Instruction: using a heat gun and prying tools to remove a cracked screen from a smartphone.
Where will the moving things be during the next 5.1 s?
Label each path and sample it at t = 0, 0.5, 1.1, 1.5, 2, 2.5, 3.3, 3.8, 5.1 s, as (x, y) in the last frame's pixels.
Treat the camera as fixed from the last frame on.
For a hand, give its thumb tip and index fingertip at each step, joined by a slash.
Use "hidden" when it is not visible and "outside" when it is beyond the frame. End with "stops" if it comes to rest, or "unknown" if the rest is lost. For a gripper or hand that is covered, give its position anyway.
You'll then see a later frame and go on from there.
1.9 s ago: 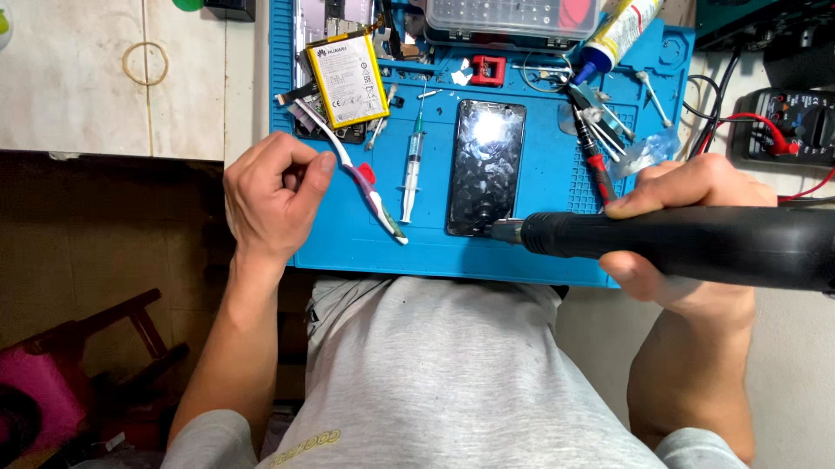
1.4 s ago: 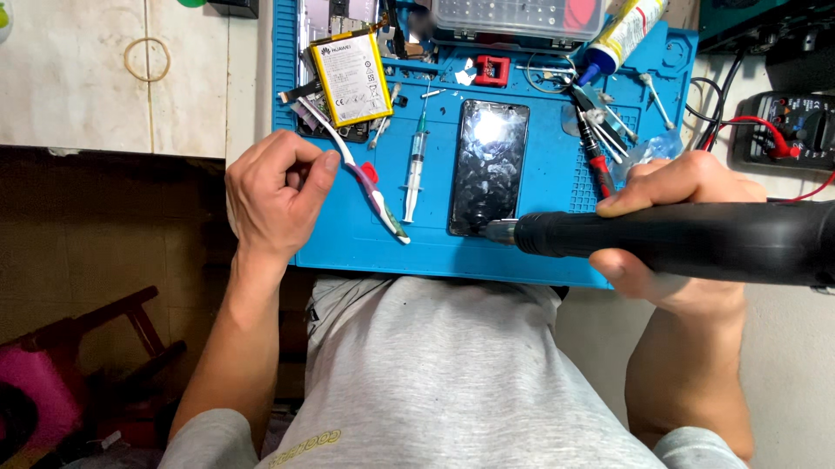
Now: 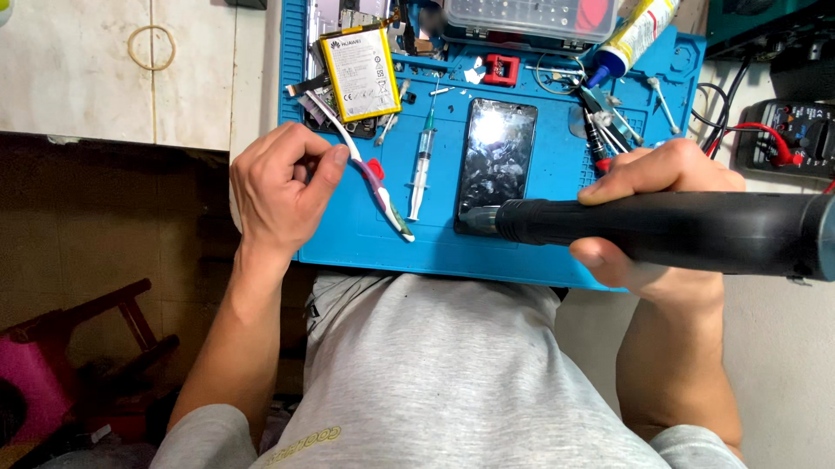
black heat gun: (655, 228) (656, 210) (656, 205) (651, 217) (653, 208) (658, 195) (666, 169) stops
right hand: (580, 247)/(600, 195) (590, 228)/(611, 173) (590, 223)/(616, 166) (584, 239)/(599, 184) (584, 227)/(607, 173) (591, 206)/(617, 158) (621, 173)/(635, 139) (625, 174)/(639, 132) (630, 171)/(640, 136)

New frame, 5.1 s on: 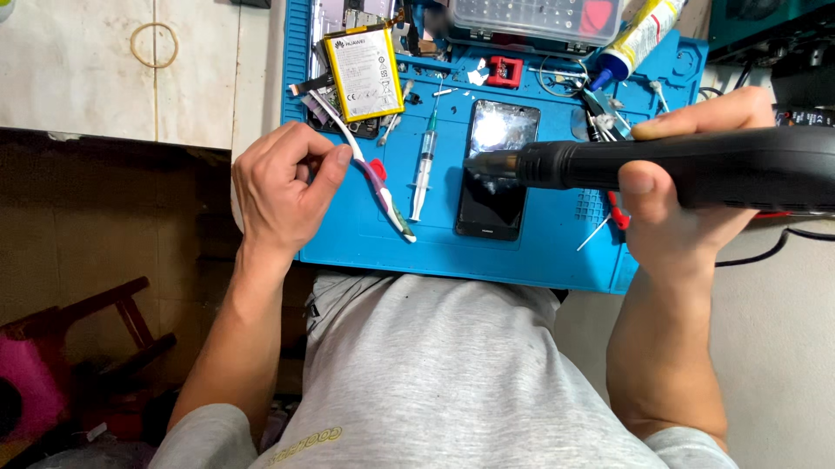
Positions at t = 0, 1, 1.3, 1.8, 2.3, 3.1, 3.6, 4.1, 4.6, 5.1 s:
black heat gun: (672, 167) (720, 153) (700, 161) (672, 152) (674, 150) (673, 144) (672, 141) (672, 129) (675, 115) (687, 101)
left hand: (345, 144)/(327, 167) (331, 145)/(315, 172) (327, 145)/(314, 171) unknown
right hand: (636, 173)/(646, 138) (775, 155)/(761, 117) (708, 167)/(709, 124) (651, 150)/(661, 121) (646, 147)/(652, 120) (647, 146)/(660, 113) (648, 137)/(661, 109) (643, 128)/(664, 92) (656, 106)/(675, 75) (672, 90)/(683, 70)

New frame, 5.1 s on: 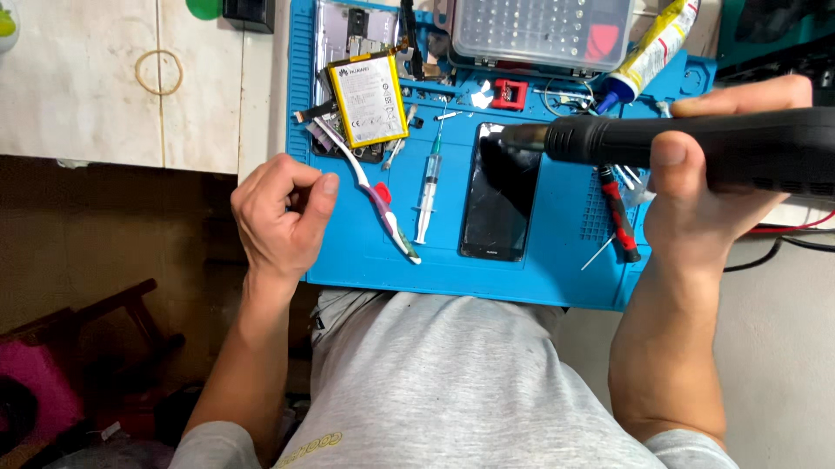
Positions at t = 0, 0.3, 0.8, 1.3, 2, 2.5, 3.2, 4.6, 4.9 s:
black heat gun: (693, 147) (698, 141) (702, 144) (713, 148) (727, 149) (709, 142) (700, 135) (710, 134) (712, 135)
left hand: (329, 174)/(317, 198) (331, 172)/(317, 197) (352, 176)/(334, 202) (418, 192)/(392, 217) (477, 232)/(463, 243) (460, 223)/(446, 233) (455, 223)/(445, 235) stops
right hand: (677, 140)/(689, 111) (682, 137)/(693, 110) (683, 141)/(694, 113) (698, 140)/(707, 119) (717, 142)/(719, 121) (695, 136)/(705, 114) (679, 127)/(684, 107) (700, 127)/(706, 103) (704, 125)/(709, 103)

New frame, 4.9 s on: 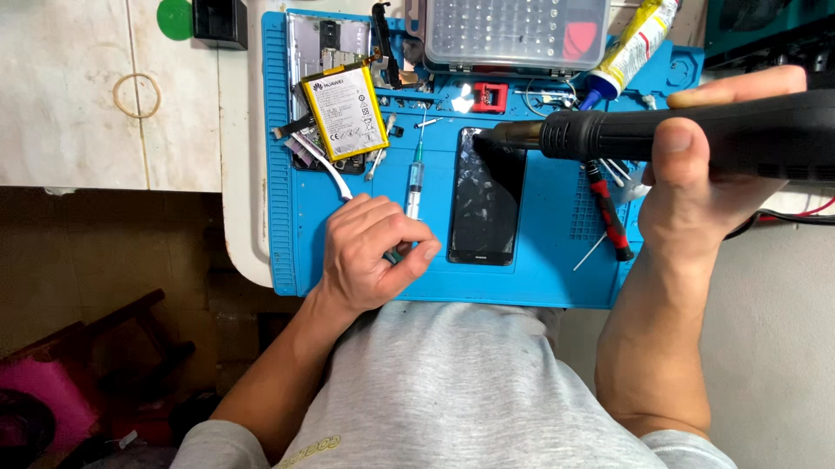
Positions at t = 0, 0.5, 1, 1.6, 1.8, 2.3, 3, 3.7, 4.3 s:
black heat gun: (691, 137) (694, 137) (700, 138) (701, 137) (703, 139) (708, 135) (708, 144) stops
right hand: (680, 130)/(689, 102) (679, 131)/(691, 102) (685, 127)/(694, 104) (692, 126)/(680, 103) (696, 126)/(684, 106) (697, 118)/(693, 100) (688, 127)/(732, 103) (682, 124)/(728, 101) (691, 123)/(725, 102)

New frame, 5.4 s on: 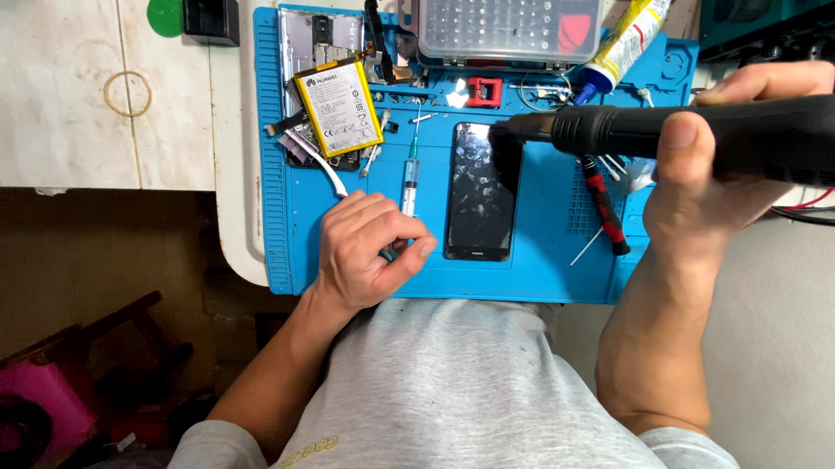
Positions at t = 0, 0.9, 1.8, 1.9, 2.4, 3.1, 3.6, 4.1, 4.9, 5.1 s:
black heat gun: (702, 135) (705, 144) (721, 144) (721, 144) (725, 143) (723, 151) (726, 151) stops
right hand: (687, 124)/(728, 103) (687, 129)/(727, 105) (710, 125)/(741, 111) (712, 128)/(739, 111) (712, 128)/(749, 112) (717, 133)/(752, 114) (718, 137)/(753, 118) (712, 139)/(750, 115) (727, 132)/(743, 112) (719, 134)/(738, 112)

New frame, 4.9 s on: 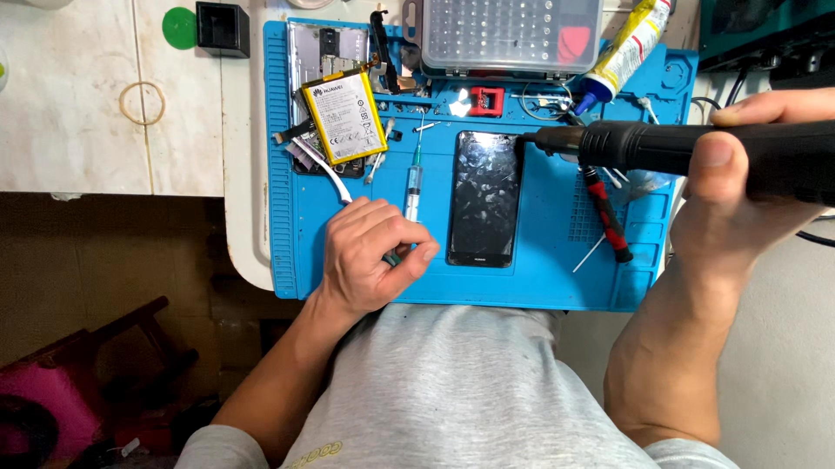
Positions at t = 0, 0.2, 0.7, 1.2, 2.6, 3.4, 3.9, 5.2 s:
black heat gun: (727, 155) (728, 155) (724, 161) (722, 174) (708, 223) (702, 248) (698, 269) (672, 268)
right hand: (722, 139)/(739, 119) (715, 141)/(734, 119) (715, 149)/(728, 125) (713, 163)/(721, 138) (677, 217)/(691, 190) (672, 252)/(683, 214) (655, 277)/(664, 236) (612, 280)/(621, 241)

